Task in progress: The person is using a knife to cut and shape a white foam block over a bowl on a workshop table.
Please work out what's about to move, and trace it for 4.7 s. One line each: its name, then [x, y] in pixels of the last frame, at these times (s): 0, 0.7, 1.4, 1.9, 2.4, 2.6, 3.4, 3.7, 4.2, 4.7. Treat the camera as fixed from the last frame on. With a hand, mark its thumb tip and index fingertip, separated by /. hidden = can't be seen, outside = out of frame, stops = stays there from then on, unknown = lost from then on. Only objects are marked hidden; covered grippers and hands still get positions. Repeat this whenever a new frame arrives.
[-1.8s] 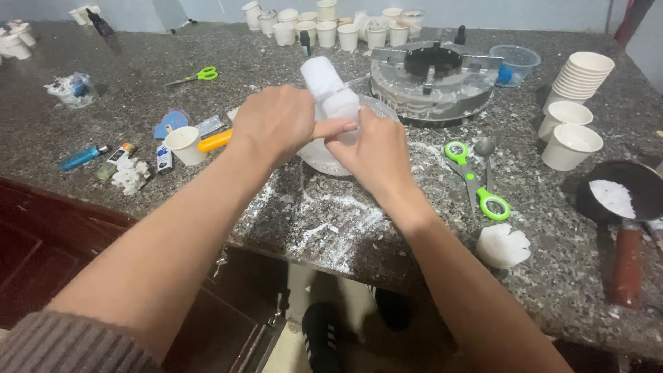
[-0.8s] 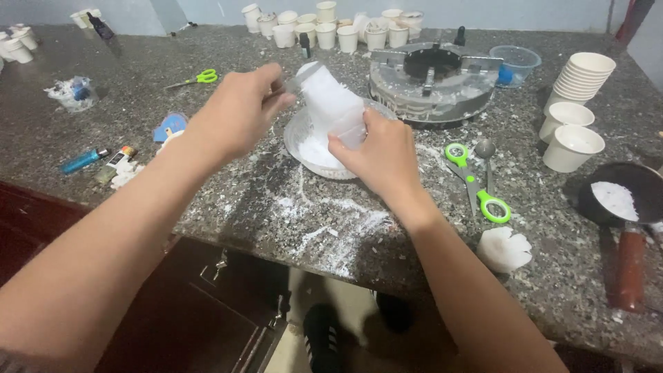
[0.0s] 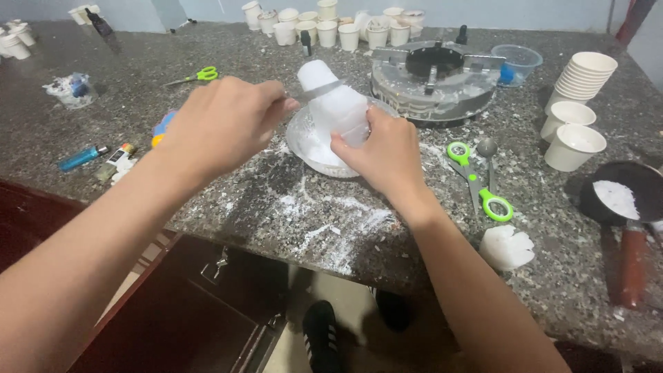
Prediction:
knife with yellow-orange handle: [254, 112] [254, 116] [216, 120] [278, 107] [269, 113] [290, 113] [302, 153] [302, 137] [293, 133] [294, 130]
left hand: [290, 104]/[264, 116] [292, 108]/[266, 132] [252, 117]/[227, 135] [301, 108]/[324, 89] [292, 96]/[278, 105] [308, 99]/[292, 121] [336, 122]/[306, 173] [335, 109]/[308, 163] [334, 111]/[300, 155] [337, 109]/[301, 145]

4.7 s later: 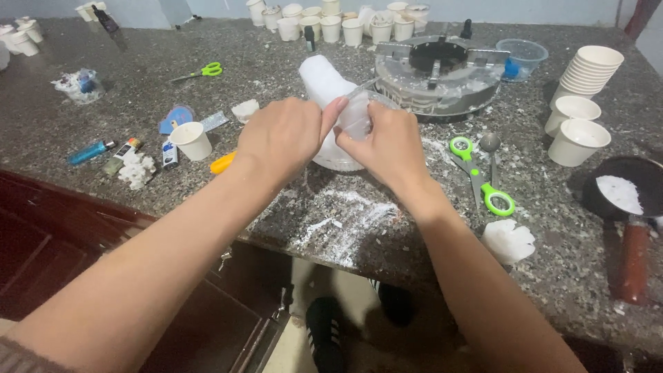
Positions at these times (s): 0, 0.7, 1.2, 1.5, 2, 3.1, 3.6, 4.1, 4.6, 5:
white foam block: [336, 95] [337, 93] [338, 93] [341, 95] [339, 93] [344, 92] [341, 97] [343, 113] [345, 121] [367, 115]
knife with yellow-orange handle: [298, 122] [306, 119] [303, 116] [301, 114] [296, 110] [300, 117] [295, 114] [263, 110] [276, 121] [290, 137]
clear round bowl: [342, 137] [342, 137] [342, 137] [342, 137] [342, 137] [342, 137] [342, 137] [342, 137] [348, 143] [353, 149]
left hand: [341, 101]/[305, 138] [350, 112]/[313, 147] [350, 117]/[311, 144] [354, 107]/[310, 132] [364, 121]/[302, 129] [336, 114]/[319, 96] [297, 133]/[302, 110] [265, 119]/[270, 150] [313, 147]/[299, 139] [315, 167]/[302, 179]
right hand: [335, 123]/[367, 136] [346, 125]/[385, 62] [335, 123]/[377, 79] [343, 128]/[375, 86] [335, 128]/[373, 65] [340, 131]/[368, 62] [340, 130]/[372, 69] [351, 126]/[376, 90] [353, 136]/[379, 108] [385, 101]/[395, 89]

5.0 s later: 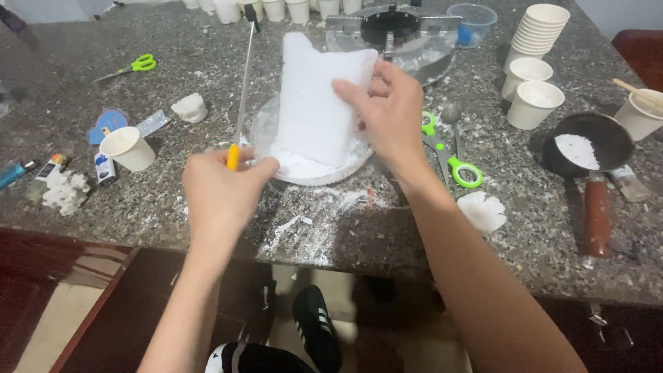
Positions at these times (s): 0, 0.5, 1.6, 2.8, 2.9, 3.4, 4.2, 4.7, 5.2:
white foam block: [321, 100] [339, 70] [306, 122] [309, 117] [309, 116] [308, 118] [300, 110] stops
knife with yellow-orange handle: [237, 135] [240, 145] [270, 115] [283, 151] [285, 150] [294, 154] [314, 137] [319, 132] [324, 123]
left hand: [271, 166]/[259, 180] [266, 171]/[238, 209] [268, 121]/[283, 150] [279, 141]/[311, 180] [282, 143]/[315, 179] [285, 137]/[319, 174] [310, 117]/[340, 155] [315, 109]/[347, 148] [323, 98]/[351, 138]
right hand: [338, 83]/[347, 68] [381, 49]/[370, 68] [312, 108]/[324, 76] [308, 113]/[327, 86] [309, 113]/[326, 88] [308, 117]/[329, 96] [313, 124]/[333, 105] [318, 119]/[335, 108] [333, 107]/[336, 112]

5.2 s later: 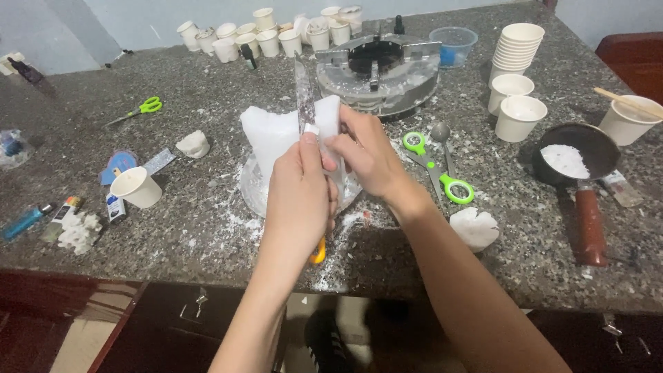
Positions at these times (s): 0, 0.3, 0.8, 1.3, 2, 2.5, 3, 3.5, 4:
white foam block: [288, 141] [287, 143] [305, 170] [291, 116] [287, 66] [317, 89] [320, 96] [325, 100] [319, 96]
knife with yellow-orange handle: [310, 155] [308, 156] [284, 164] [288, 34] [342, 89] [344, 88] [359, 67] [371, 67] [369, 71]
left hand: [307, 133]/[337, 167] [301, 143]/[329, 175] [274, 168]/[295, 179] [282, 61]/[279, 26] [300, 99]/[292, 53] [311, 119]/[293, 79] [327, 118]/[298, 83] [320, 122]/[310, 111] [313, 119]/[309, 108]
right hand: [320, 138]/[324, 142] [323, 142]/[325, 141] [330, 146]/[322, 105] [321, 70]/[314, 86] [352, 87]/[340, 91] [347, 86]/[335, 105] [359, 68]/[356, 84] [372, 62]/[362, 92] [367, 72]/[369, 113]

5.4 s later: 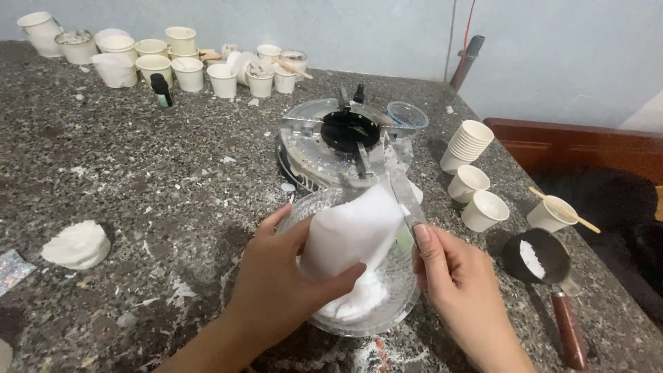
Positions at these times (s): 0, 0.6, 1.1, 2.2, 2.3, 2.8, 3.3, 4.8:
left hand: [358, 275]/[331, 236] [360, 276]/[332, 243] [359, 276]/[333, 239] [357, 274]/[330, 243] [357, 273]/[330, 229] [356, 275]/[332, 234] [355, 274]/[331, 243] [357, 275]/[322, 258]

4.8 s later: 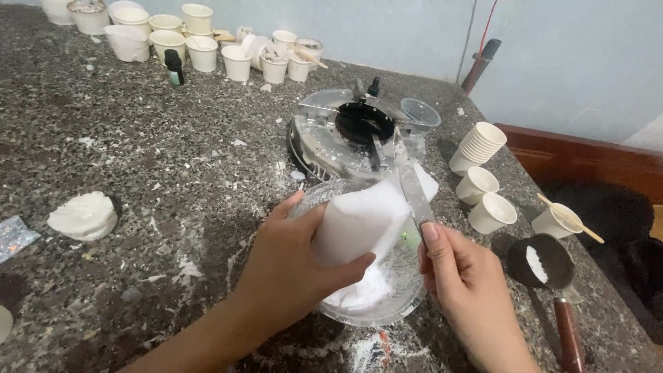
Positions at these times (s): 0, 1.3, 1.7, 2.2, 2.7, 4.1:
knife with yellow-orange handle: [427, 225] [421, 233] [418, 234] [417, 235] [417, 237] [449, 218]
left hand: [369, 264]/[332, 246] [368, 266]/[340, 223] [368, 265]/[343, 223] [368, 266]/[343, 219] [368, 267]/[344, 219] [370, 263]/[344, 227]
right hand: [427, 229]/[429, 280] [420, 238]/[427, 287] [418, 241]/[428, 287] [417, 243]/[430, 287] [417, 245]/[433, 290] [451, 224]/[448, 270]

